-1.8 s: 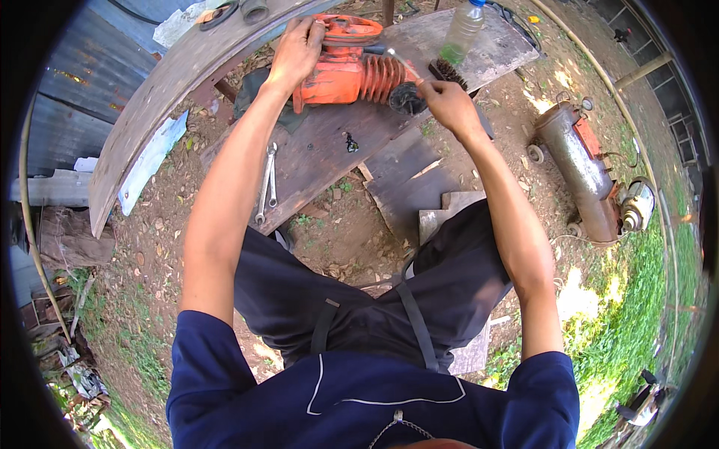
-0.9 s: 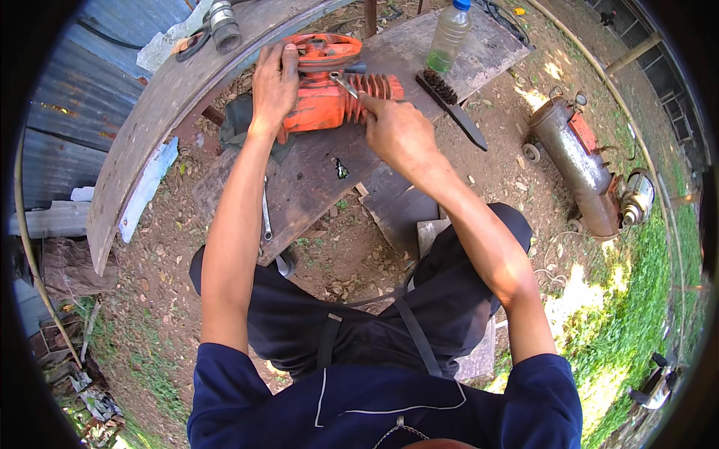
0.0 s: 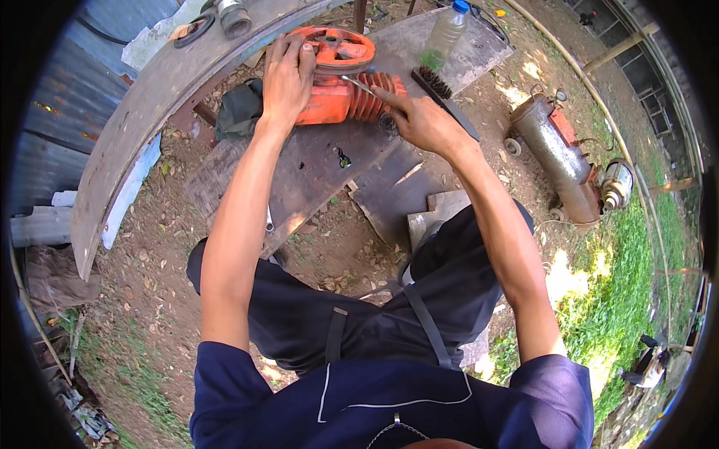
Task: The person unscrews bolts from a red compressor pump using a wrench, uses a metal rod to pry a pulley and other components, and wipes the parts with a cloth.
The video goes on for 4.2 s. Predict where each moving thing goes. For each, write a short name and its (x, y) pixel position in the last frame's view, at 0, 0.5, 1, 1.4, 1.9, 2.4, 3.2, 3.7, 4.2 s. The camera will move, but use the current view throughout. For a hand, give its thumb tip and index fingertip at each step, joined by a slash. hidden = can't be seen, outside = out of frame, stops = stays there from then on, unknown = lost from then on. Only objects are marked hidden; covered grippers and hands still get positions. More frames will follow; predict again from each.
silver combination wrench: (371, 92) (356, 98) (361, 97) (366, 94) (363, 87) (366, 80) (394, 97) (359, 96) (355, 90)
left hand: (307, 46)/(304, 38) (305, 42)/(303, 34) (317, 54)/(308, 42) (315, 56)/(310, 46) (313, 48)/(308, 40) (312, 42)/(307, 35) (311, 45)/(310, 39) (317, 48)/(310, 38) (322, 48)/(308, 39)
right hand: (391, 111)/(376, 92) (371, 122)/(370, 101) (387, 130)/(371, 97) (401, 130)/(376, 90) (395, 121)/(371, 85) (389, 104)/(380, 81) (419, 111)/(424, 106) (369, 123)/(366, 106) (367, 111)/(361, 99)

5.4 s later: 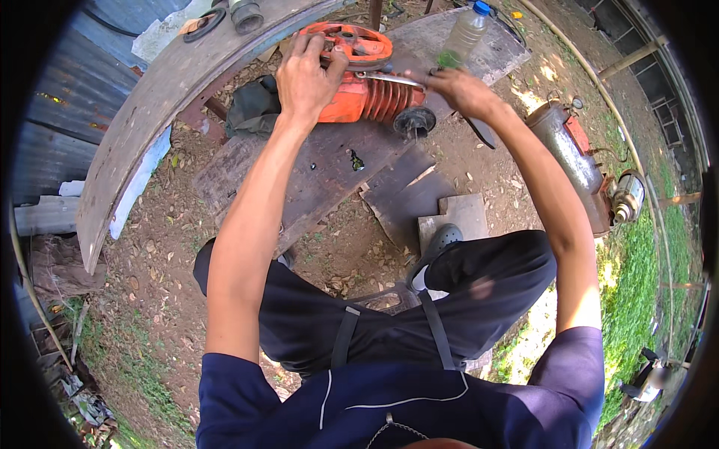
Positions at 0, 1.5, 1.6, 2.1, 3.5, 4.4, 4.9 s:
silver combination wrench: (397, 79) (357, 106) (355, 106) (401, 86) (407, 68) (378, 103) (374, 102)
right hand: (439, 92)/(406, 73) (356, 110)/(364, 91) (353, 111)/(361, 92) (430, 88)/(420, 90) (439, 59)/(426, 65) (391, 122)/(386, 108) (390, 117)/(380, 103)

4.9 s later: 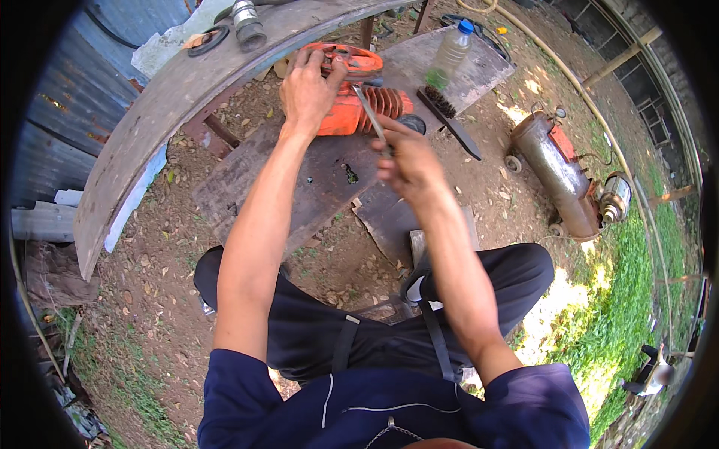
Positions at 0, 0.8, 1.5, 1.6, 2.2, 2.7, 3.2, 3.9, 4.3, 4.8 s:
silver combination wrench: (372, 118) (400, 108) (391, 111) (401, 103) (403, 87) (461, 68) (460, 87) (423, 88) (400, 104) (375, 101)
left hand: (334, 60)/(322, 52) (338, 58)/(326, 52) (335, 61)/(325, 52) (335, 63)/(327, 54) (340, 64)/(330, 54) (345, 48)/(328, 46) (344, 39)/(325, 41) (330, 42)/(314, 46) (337, 52)/(323, 51) (340, 57)/(325, 53)
right hand: (387, 132)/(377, 119) (428, 122)/(413, 115) (418, 125)/(404, 117) (433, 106)/(420, 104) (429, 73)/(418, 78) (492, 73)/(475, 75) (461, 113)/(455, 116) (424, 109)/(432, 118) (415, 124)/(412, 109) (392, 125)/(389, 114)

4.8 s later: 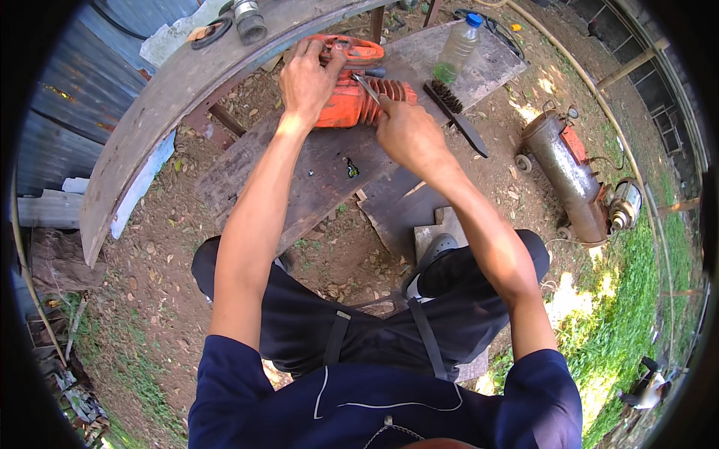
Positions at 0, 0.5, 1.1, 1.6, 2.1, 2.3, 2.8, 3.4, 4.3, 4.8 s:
silver combination wrench: (372, 94) (395, 87) (402, 94) (370, 86) (364, 82) (361, 81) (375, 82) (388, 84) (424, 88) (399, 82)
left hand: (336, 49)/(322, 46) (335, 53)/(326, 51) (335, 47)/(324, 47) (336, 43)/(325, 44) (340, 48)/(326, 47) (336, 47)/(324, 47) (341, 43)/(329, 44) (341, 44)/(328, 44) (330, 46)/(316, 43) (322, 61)/(297, 48)
right hand: (388, 119)/(386, 107) (426, 98)/(410, 84) (440, 119)/(429, 98) (391, 119)/(388, 98) (346, 115)/(349, 118) (379, 110)/(379, 108) (360, 99)/(368, 105) (435, 106)/(409, 88) (440, 108)/(440, 111) (403, 97)/(417, 111)

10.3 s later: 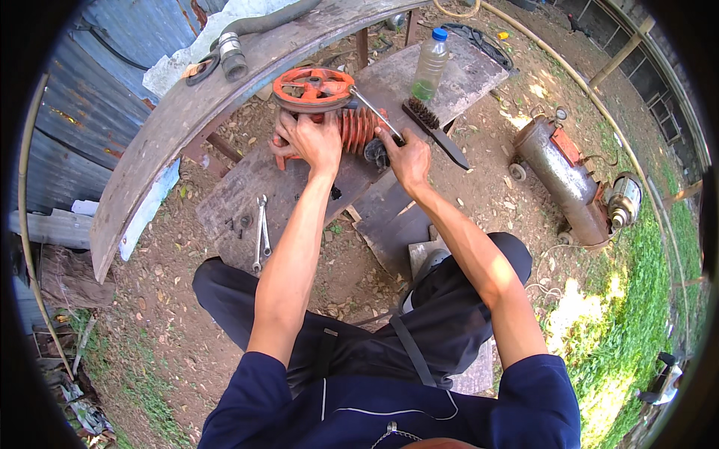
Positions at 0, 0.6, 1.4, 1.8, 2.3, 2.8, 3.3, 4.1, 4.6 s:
red compressor pump with pulley: (327, 123) (330, 138) (329, 139) (329, 139) (325, 140) (323, 145) (331, 146) (330, 140) (346, 134)
silver combination wrench: (377, 113) (385, 127) (384, 119) (384, 107) (391, 112) (377, 117) (384, 122) hidden hidden
small dark bolt: hidden (255, 171) (227, 199) (225, 205) hidden hidden hidden hidden (233, 216)
left hand: (333, 104)/(315, 102) (255, 168)/(260, 160) (234, 195)/(232, 194) (230, 208)/(229, 204) (264, 138)/(279, 142) (264, 137)/(284, 142) (272, 131)/(294, 136) (275, 155)/(259, 139) (332, 172)/(293, 126)
right hand: (377, 131)/(399, 145) (385, 148)/(406, 154) (392, 134)/(402, 138) (400, 123)/(409, 138) (404, 121)/(410, 122) (382, 102)/(393, 103) (336, 109)/(343, 122) (321, 113)/(334, 86) (320, 148)/(319, 123)

